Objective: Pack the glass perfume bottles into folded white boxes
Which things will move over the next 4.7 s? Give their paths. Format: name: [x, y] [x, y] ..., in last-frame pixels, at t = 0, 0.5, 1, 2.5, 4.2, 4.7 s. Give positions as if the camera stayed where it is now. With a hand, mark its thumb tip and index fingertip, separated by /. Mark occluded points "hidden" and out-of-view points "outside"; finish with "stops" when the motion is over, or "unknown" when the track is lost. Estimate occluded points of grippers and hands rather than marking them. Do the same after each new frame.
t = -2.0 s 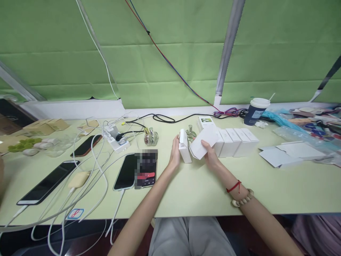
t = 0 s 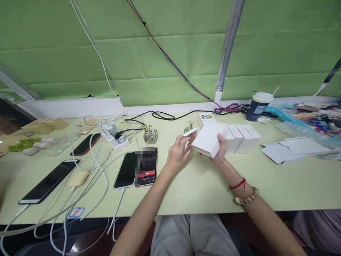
white perfume box with flower print: [189, 138] [197, 146] [198, 145] [191, 150] hidden hidden
glass perfume bottle with silver cap: [189, 129] [189, 129] [189, 129] [189, 129] [186, 132] [179, 133]
left hand: [190, 147]/[189, 140] [195, 155]/[195, 147] [196, 156]/[197, 146] [182, 140]/[184, 140] unknown
right hand: [216, 134]/[203, 133] [209, 136]/[205, 131] [196, 143]/[208, 130] [193, 145]/[193, 138] [188, 148]/[190, 139] unknown

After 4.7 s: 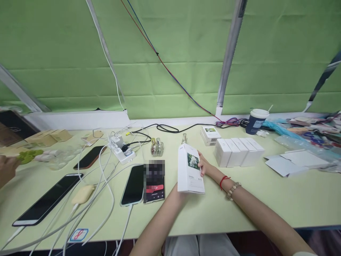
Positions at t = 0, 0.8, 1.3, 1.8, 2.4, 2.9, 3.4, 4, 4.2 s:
white perfume box with flower print: hidden [200, 184] [201, 186] [203, 188] [201, 187] [198, 193] [195, 199] stops
glass perfume bottle with silver cap: [188, 145] [179, 146] [175, 145] [170, 144] hidden hidden hidden [172, 145] [172, 145]
glass perfume bottle with silver cap: [160, 147] [160, 147] [160, 147] [160, 147] [159, 148] [163, 153] [168, 153] [174, 157] [178, 158]

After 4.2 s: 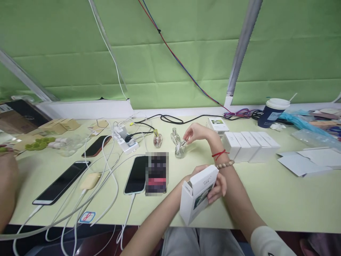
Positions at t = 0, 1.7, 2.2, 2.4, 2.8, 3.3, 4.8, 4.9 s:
white perfume box with flower print: [197, 195] hidden hidden hidden [201, 202] [195, 193] [197, 149] [197, 149]
glass perfume bottle with silver cap: [175, 137] [165, 143] [163, 142] stops
glass perfume bottle with silver cap: [180, 150] [192, 143] [192, 143] [192, 143] [192, 143] [190, 146] [212, 145] [209, 143]
right hand: [189, 145]/[184, 141] [162, 138]/[160, 134] [160, 140]/[164, 134] [163, 148]/[162, 141] [189, 143]/[184, 131] [189, 148]/[185, 143] [217, 151]/[207, 143] [213, 150]/[204, 141]

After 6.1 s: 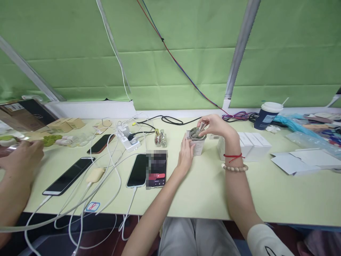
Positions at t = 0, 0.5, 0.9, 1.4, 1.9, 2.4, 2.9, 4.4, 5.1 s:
glass perfume bottle with silver cap: [197, 132] [194, 138] [194, 142] hidden hidden hidden hidden hidden hidden
left hand: [193, 144]/[193, 141] [195, 144]/[193, 136] [198, 147]/[193, 137] [197, 147]/[192, 137] [193, 147]/[189, 137] [190, 145]/[188, 137] [190, 144]/[188, 133] [190, 145]/[191, 141] [192, 146]/[193, 144]
right hand: [199, 136]/[199, 129] [199, 144]/[195, 139] [201, 149]/[199, 146] [197, 146]/[200, 147] [193, 143]/[195, 147] [192, 143]/[192, 142] [199, 141]/[198, 136] [201, 144]/[200, 137] [205, 139]/[205, 130]

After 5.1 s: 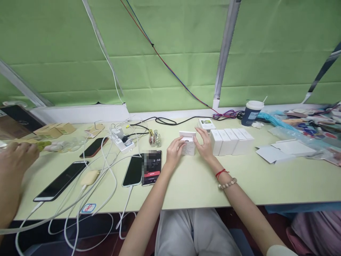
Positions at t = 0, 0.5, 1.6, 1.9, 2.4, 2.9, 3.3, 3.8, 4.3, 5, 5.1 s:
white perfume box with flower print: [188, 145] [188, 146] [189, 146] [189, 147] [189, 147] [189, 147] [189, 146] [199, 140] [204, 139] [208, 139] [209, 141]
left hand: [184, 144]/[185, 142] [187, 144]/[184, 142] [191, 145]/[186, 142] [191, 145]/[187, 144] [188, 143]/[186, 143] [188, 144]/[185, 139] [187, 144]/[183, 137] [200, 156]/[198, 144] [203, 154]/[203, 145] [205, 152]/[207, 148] [204, 153]/[206, 148]
right hand: [196, 136]/[195, 128] [192, 138]/[188, 135] [193, 135]/[188, 135] [193, 136]/[188, 137] [192, 138]/[188, 138] [189, 141]/[187, 142] [190, 141]/[188, 138] [196, 139]/[193, 137] [192, 140]/[188, 141] [215, 142]/[211, 140] [241, 142]/[238, 140]

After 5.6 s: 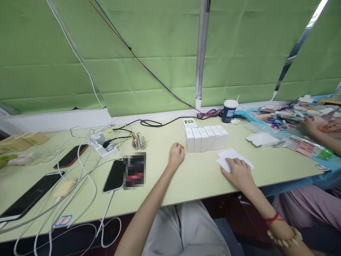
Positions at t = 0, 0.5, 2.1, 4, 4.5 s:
white cardboard insert blank: [233, 160] [191, 177] [171, 146] [168, 151] [172, 152]
left hand: [181, 150]/[185, 150] [180, 157]/[183, 156] [168, 139]/[169, 143] unknown
right hand: [224, 166]/[228, 159] [197, 189]/[192, 172] [173, 144]/[174, 137] [173, 145]/[172, 149] [172, 146]/[172, 141]

